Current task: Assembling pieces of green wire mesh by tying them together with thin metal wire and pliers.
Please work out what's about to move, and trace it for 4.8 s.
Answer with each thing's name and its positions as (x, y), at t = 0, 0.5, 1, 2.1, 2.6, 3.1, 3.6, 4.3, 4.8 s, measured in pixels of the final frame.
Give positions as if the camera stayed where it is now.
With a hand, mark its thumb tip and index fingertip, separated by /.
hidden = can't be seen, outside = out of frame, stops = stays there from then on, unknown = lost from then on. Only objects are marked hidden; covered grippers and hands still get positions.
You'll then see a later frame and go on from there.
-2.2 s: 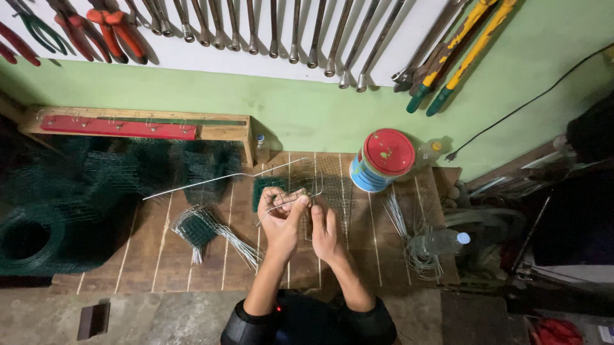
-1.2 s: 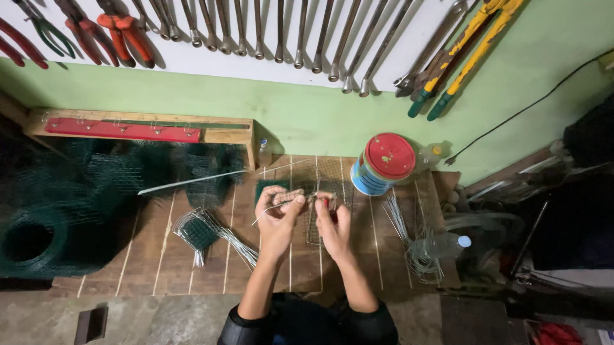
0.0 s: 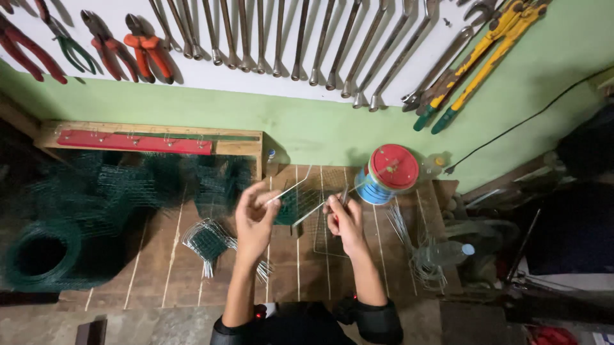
bent wire frame with mesh piece: (305, 199) (300, 190) (284, 190) (279, 188) (276, 188) (271, 187) (272, 186) (282, 187) (282, 187)
red-handled long-nose pliers: (342, 200) (340, 211) (326, 217) (324, 217) (320, 209) (302, 206) (298, 203) (322, 197) (323, 195)
left hand: (280, 205)/(270, 185) (305, 212)/(257, 187) (305, 209)/(304, 195) (299, 208)/(297, 194) (296, 205)/(295, 195) (291, 204)/(288, 193) (287, 202)/(285, 192) (291, 208)/(293, 192) (294, 208)/(297, 193)
right hand: (332, 197)/(329, 204) (337, 198)/(332, 202) (320, 207)/(317, 212) (305, 209)/(304, 205) (308, 204)/(309, 202) (301, 208)/(291, 205) (300, 207)/(291, 205) (304, 211)/(312, 193) (303, 210)/(312, 190)

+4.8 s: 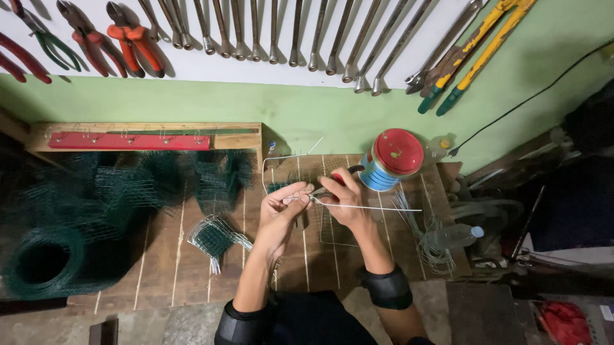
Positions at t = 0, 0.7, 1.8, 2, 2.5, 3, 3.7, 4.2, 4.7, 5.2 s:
bent wire frame with mesh piece: (291, 177) (275, 180) (286, 176) (284, 176) (280, 176) (293, 178) (338, 190) (340, 178) (338, 176) (332, 180)
red-handled long-nose pliers: (333, 183) (310, 193) (330, 184) (326, 190) (312, 204) (337, 203) (380, 178) (366, 196) (365, 195) (360, 199)
left hand: (305, 198)/(306, 183) (295, 196)/(293, 186) (298, 196)/(298, 180) (300, 196)/(300, 182) (298, 194)/(287, 176) (305, 197)/(296, 178) (328, 203)/(321, 193) (326, 199)/(322, 187) (328, 204)/(323, 189) (326, 210)/(318, 193)
right hand: (314, 200)/(322, 179) (302, 196)/(304, 198) (312, 201)/(320, 187) (312, 200)/(320, 191) (305, 205)/(309, 201) (323, 202)/(319, 194) (367, 175)/(361, 169) (349, 194)/(353, 203) (350, 193)/(354, 202) (344, 194)/(347, 205)

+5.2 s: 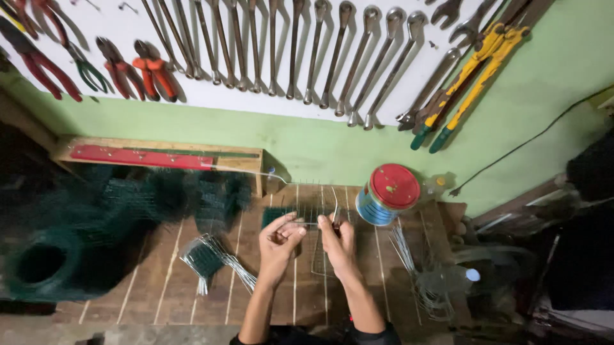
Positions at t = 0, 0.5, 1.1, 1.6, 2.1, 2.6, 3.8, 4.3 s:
bent wire frame with mesh piece: (311, 203) (299, 201) (285, 197) (285, 184) (287, 189) stops
red-handled long-nose pliers: (337, 224) (324, 223) (315, 214) (300, 217) (299, 222) (295, 224) (293, 219) (301, 209)
left hand: (303, 232)/(297, 215) (294, 222)/(290, 216) (281, 222)/(282, 211) (281, 210)/(280, 197) (284, 213)/(284, 201) (283, 213)/(283, 201) (276, 219)/(278, 203) (276, 216)/(283, 201)
right hand: (321, 218)/(323, 229) (310, 218)/(319, 232) (303, 213)/(303, 217) (301, 222)/(297, 219) (297, 224)/(299, 216) (300, 228)/(301, 222) (289, 218)/(293, 206) (295, 219)/(301, 202)

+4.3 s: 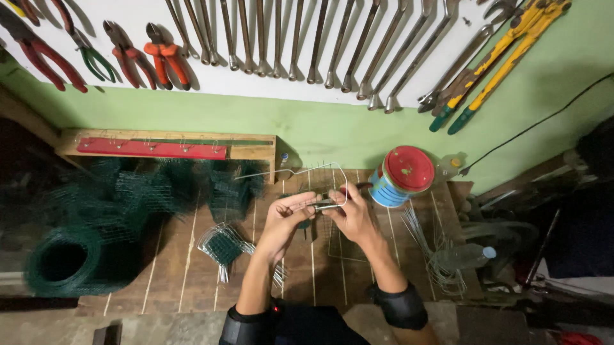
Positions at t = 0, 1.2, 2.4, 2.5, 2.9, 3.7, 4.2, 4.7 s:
red-handled long-nose pliers: (331, 200) (323, 214) (340, 219) (339, 218) (340, 219) (337, 213) (330, 215) (328, 204)
left hand: (309, 209)/(314, 194) (311, 211)/(312, 198) (315, 211)/(316, 193) (316, 211)/(317, 195) (317, 211)/(319, 197) (315, 209)/(316, 194) (303, 204)/(300, 186) (308, 206)/(307, 187)
right hand: (325, 211)/(331, 193) (318, 213)/(319, 209) (324, 217)/(324, 206) (323, 213)/(321, 207) (324, 214)/(323, 208) (323, 206)/(320, 210) (338, 208)/(328, 200) (323, 205)/(325, 194)

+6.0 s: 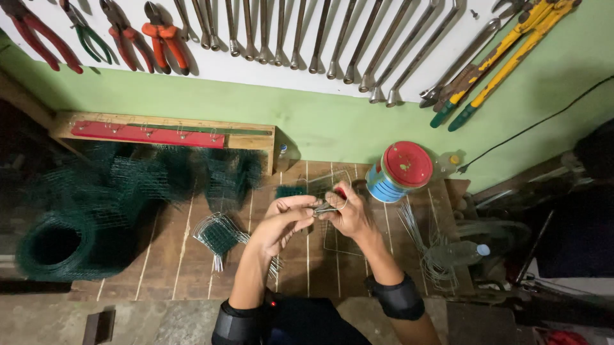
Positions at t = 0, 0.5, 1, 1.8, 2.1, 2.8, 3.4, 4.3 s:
bent wire frame with mesh piece: (322, 189) (314, 178) (312, 179) (313, 182) (318, 185) stops
red-handled long-nose pliers: (334, 198) (328, 202) (324, 206) (324, 206) (326, 207) stops
right hand: (319, 213)/(329, 196) (318, 211)/(326, 196) (320, 207)/(322, 207) (322, 208)/(319, 204) (323, 207)/(323, 206) (324, 208)/(317, 205) (322, 208)/(322, 208) (319, 214)/(329, 207)

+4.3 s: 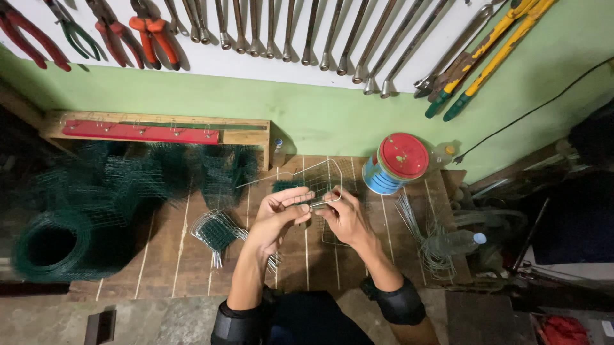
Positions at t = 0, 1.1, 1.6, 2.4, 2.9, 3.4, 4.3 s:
bent wire frame with mesh piece: (315, 180) (317, 187) (323, 195) (327, 197) (331, 192) (323, 180) (339, 196)
red-handled long-nose pliers: (326, 204) (326, 203) (332, 201) (330, 211) (334, 214) (335, 214) (373, 194)
left hand: (304, 207)/(307, 190) (303, 210)/(309, 193) (307, 216)/(315, 199) (313, 221)/(319, 202) (320, 219)/(324, 202) (317, 206)/(315, 186) (325, 215)/(316, 187)
right hand: (316, 210)/(326, 202) (315, 214)/(325, 202) (318, 220)/(322, 200) (320, 225)/(328, 205) (323, 218)/(330, 212) (328, 215)/(335, 211) (361, 188)/(356, 188)

